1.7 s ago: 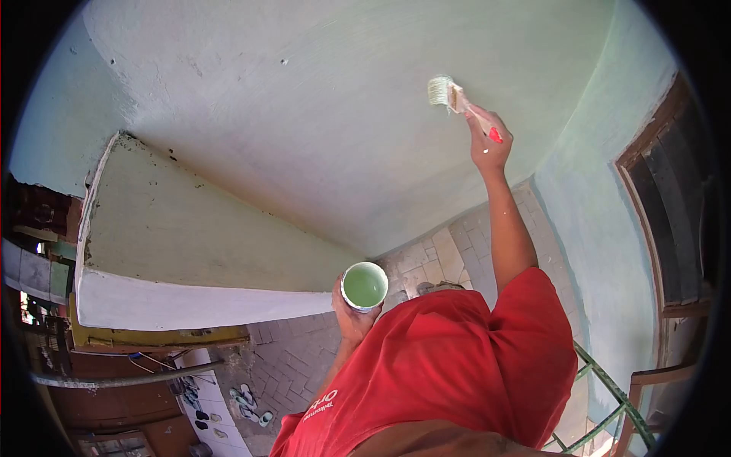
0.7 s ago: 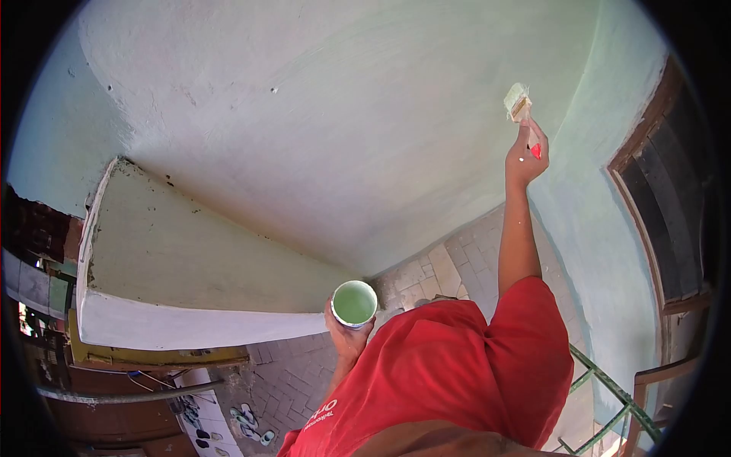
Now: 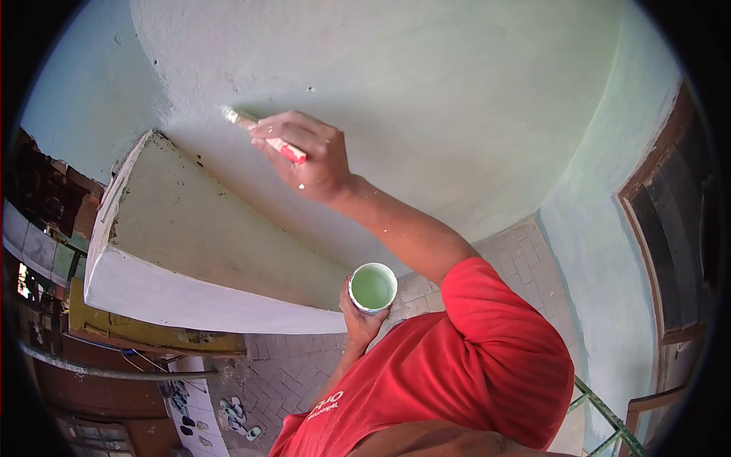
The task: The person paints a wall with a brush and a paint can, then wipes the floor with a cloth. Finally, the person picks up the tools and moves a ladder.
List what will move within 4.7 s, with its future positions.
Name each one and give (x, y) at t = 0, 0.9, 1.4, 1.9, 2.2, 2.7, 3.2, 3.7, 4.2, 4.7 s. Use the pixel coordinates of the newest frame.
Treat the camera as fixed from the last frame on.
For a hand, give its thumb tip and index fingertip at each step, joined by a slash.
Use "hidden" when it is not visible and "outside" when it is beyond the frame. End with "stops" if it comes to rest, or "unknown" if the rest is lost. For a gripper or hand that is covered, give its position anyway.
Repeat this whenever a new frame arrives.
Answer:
wooden paintbrush with red tip: (260, 131) (299, 77) (322, 87) (499, 43) (389, 98) (481, 92) (284, 196) (546, 14) (219, 93) outside
purple patterned can of green paint: (372, 289) (376, 296) (373, 302) (373, 305) (372, 302) (368, 305) (375, 295) (375, 293) (390, 287) (372, 297)
left hand: (389, 305)/(350, 280) (391, 312)/(353, 284) (389, 318)/(352, 291) (390, 321)/(353, 294) (389, 318)/(351, 292) (386, 319)/(348, 294) (393, 310)/(353, 281) (392, 309)/(355, 281) (404, 305)/(366, 273) (389, 313)/(350, 286)
right hand: (260, 143)/(264, 137) (303, 76)/(305, 71) (321, 106)/(310, 95) (504, 44)/(505, 41) (385, 112)/(379, 104) (487, 99)/(487, 94) (293, 201)/(286, 198) (533, 13)/(532, 8) (218, 100)/(215, 99) outside

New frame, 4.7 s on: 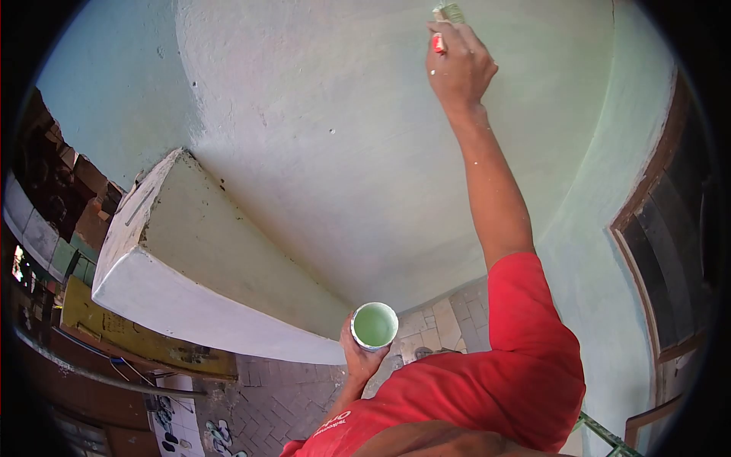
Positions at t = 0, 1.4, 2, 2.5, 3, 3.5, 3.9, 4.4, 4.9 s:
wooden paintbrush with red tip: (442, 26) (435, 59) (413, 67) (430, 59) (307, 146) (533, 101) (308, 205) (524, 139) (334, 223)
purple patterned can of green paint: (373, 327) (379, 337) (360, 337) (369, 327) (374, 314) (366, 323) (374, 321) (370, 333) (376, 333)
left hand: (389, 342)/(353, 316) (394, 353)/(355, 325) (377, 350)/(338, 327) (386, 343)/(349, 315) (388, 332)/(354, 303) (383, 340)/(346, 311) (391, 337)/(357, 310) (383, 348)/(347, 323) (387, 350)/(354, 323)
right hand: (439, 36)/(435, 26) (438, 54)/(441, 51) (400, 70)/(418, 79) (427, 56)/(433, 50) (309, 166)/(302, 151) (532, 99)/(538, 95) (310, 222)/(307, 213) (514, 140)/(516, 137) (336, 231)/(336, 223)

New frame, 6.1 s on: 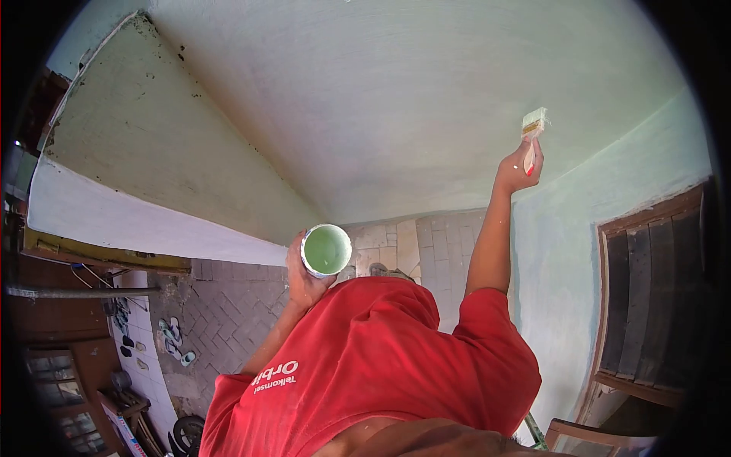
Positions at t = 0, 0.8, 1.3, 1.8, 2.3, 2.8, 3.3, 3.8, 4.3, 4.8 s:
wooden paintbrush with red tip: (532, 137) (515, 133) (317, 176) (526, 155) (307, 193) (422, 243) (441, 187) (303, 195) (388, 176) (409, 173)
purple patterned can of green paint: (326, 251) (323, 251) (330, 251) (321, 264) (312, 270) (323, 275) (319, 278) (304, 287) (315, 287) (313, 282)
left hand: (336, 271)/(304, 234) (337, 273)/(308, 233) (339, 275)/(317, 232) (339, 285)/(304, 247) (327, 291)/(295, 256) (334, 295)/(307, 258) (335, 300)/(304, 259) (324, 305)/(284, 267) (333, 308)/(296, 266) (333, 304)/(295, 261)
right hand: (518, 135)/(523, 134) (513, 141)/(517, 137) (321, 190)/(320, 186) (516, 154)/(519, 153) (308, 206)/(309, 200) (423, 247)/(425, 247) (447, 190)/(446, 191) (309, 203)/(308, 197) (378, 184)/(383, 179) (408, 186)/(412, 180)

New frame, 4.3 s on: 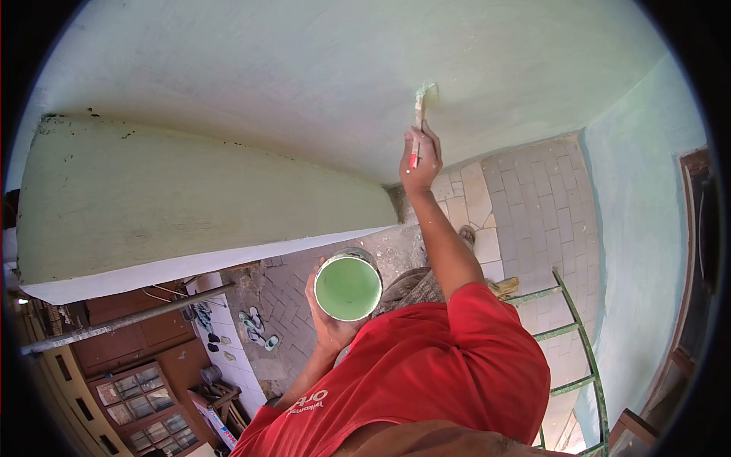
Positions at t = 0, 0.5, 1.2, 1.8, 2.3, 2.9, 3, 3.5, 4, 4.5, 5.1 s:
wooden paintbrush with red tip: (419, 122) (442, 113) (389, 112) (288, 168) (467, 75) (379, 102) (464, 82) (314, 164) (491, 228) (531, 240) (574, 231)
purple patterned can of green paint: (348, 286) (342, 283) (331, 286) (322, 291) (310, 299) (300, 314) (299, 313) (309, 302) (449, 243) (521, 225) (574, 215)
left hand: (374, 306)/(319, 266) (373, 304)/(314, 263) (362, 306)/(299, 268) (359, 311)/(288, 275) (346, 312)/(278, 285) (341, 324)/(268, 300) (338, 327)/(267, 302) (346, 318)/(274, 289) (458, 267)/(436, 207) (515, 272)/(525, 211) (547, 247)/(584, 197)
right hand: (409, 135)/(414, 129) (448, 130)/(450, 122) (400, 127)/(399, 116) (292, 183)/(287, 176) (457, 90)/(460, 84) (380, 122)/(378, 112) (456, 100)/(460, 90) (309, 184)/(310, 176) (546, 245)/(536, 234) (588, 321)/(598, 269) (512, 437)/(515, 452)

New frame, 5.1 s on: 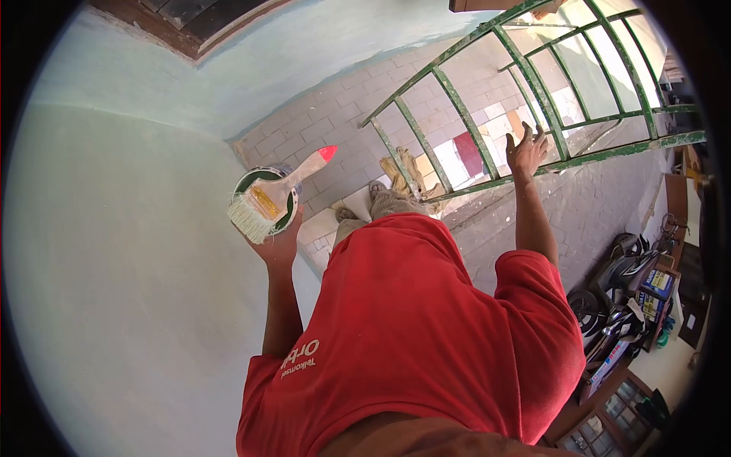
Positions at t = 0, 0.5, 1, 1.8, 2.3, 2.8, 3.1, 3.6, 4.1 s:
wooden paintbrush with red tip: (280, 192) (265, 155) (274, 131) (287, 124) (251, 167) (254, 161) (261, 161) (259, 155) (263, 150)
purple patterned can of green paint: (266, 200) (254, 142) (261, 113) (297, 121) (253, 164) (260, 166) (262, 167) (264, 160) (268, 153)
tan cloth: (409, 177) (409, 177) (409, 177) (394, 176) (371, 134) (362, 125) (355, 127) (363, 128) (327, 137)
left hand: (300, 212)/(250, 196) (287, 170)/(242, 155) (285, 141)/(257, 123) (300, 131)/(281, 126) (266, 166)/(244, 171) (272, 161)/(251, 170) (276, 159)/(252, 170) (276, 154)/(254, 163) (280, 149)/(256, 158)
right hand: (511, 137)/(527, 125) (389, 208)/(398, 206) (383, 199)/(391, 208) (373, 176)/(378, 175) (358, 111)/(363, 108) (340, 106)/(346, 98) (333, 101)/(342, 93) (350, 96)/(357, 89) (310, 134)/(303, 128)

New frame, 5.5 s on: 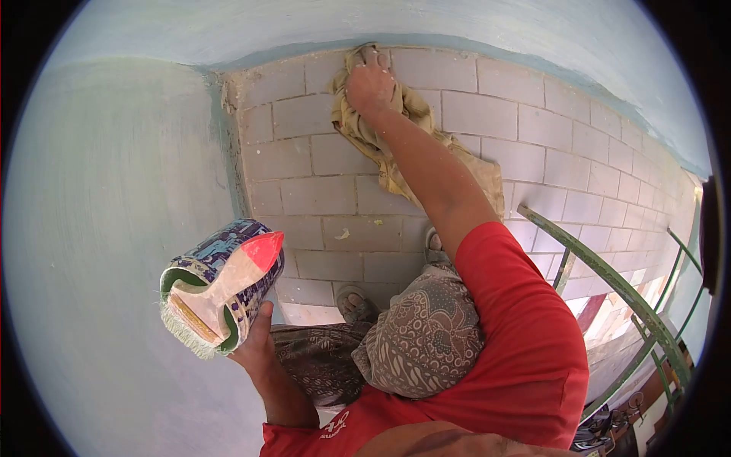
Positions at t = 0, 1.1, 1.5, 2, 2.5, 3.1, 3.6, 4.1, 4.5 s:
wooden paintbrush with red tip: (217, 295) (522, 294) (524, 290) hidden hidden hidden hidden hidden hidden
purple patterned can of green paint: (223, 283) (522, 290) (521, 291) (497, 298) hidden hidden hidden hidden hidden
tan cloth: (405, 135) (396, 142) (396, 142) (396, 142) (405, 148) (460, 151) (451, 144) (392, 131) (401, 125)
left hand: (262, 302)/(202, 289) (502, 292)/(533, 261) (494, 282)/(524, 252) (390, 195)/(376, 134) (349, 225)/(333, 178) (353, 220)/(330, 156) (351, 194)/(329, 138) (357, 198)/(324, 134) (357, 200)/(316, 145)
right hand: (355, 76)/(358, 66) (503, 296)/(519, 282) (497, 289)/(511, 278) (442, 212)/(463, 186) (357, 133)/(356, 109) (464, 81)/(490, 73) (476, 72)/(486, 58) (322, 87)/(319, 72) (328, 71)/(341, 45)

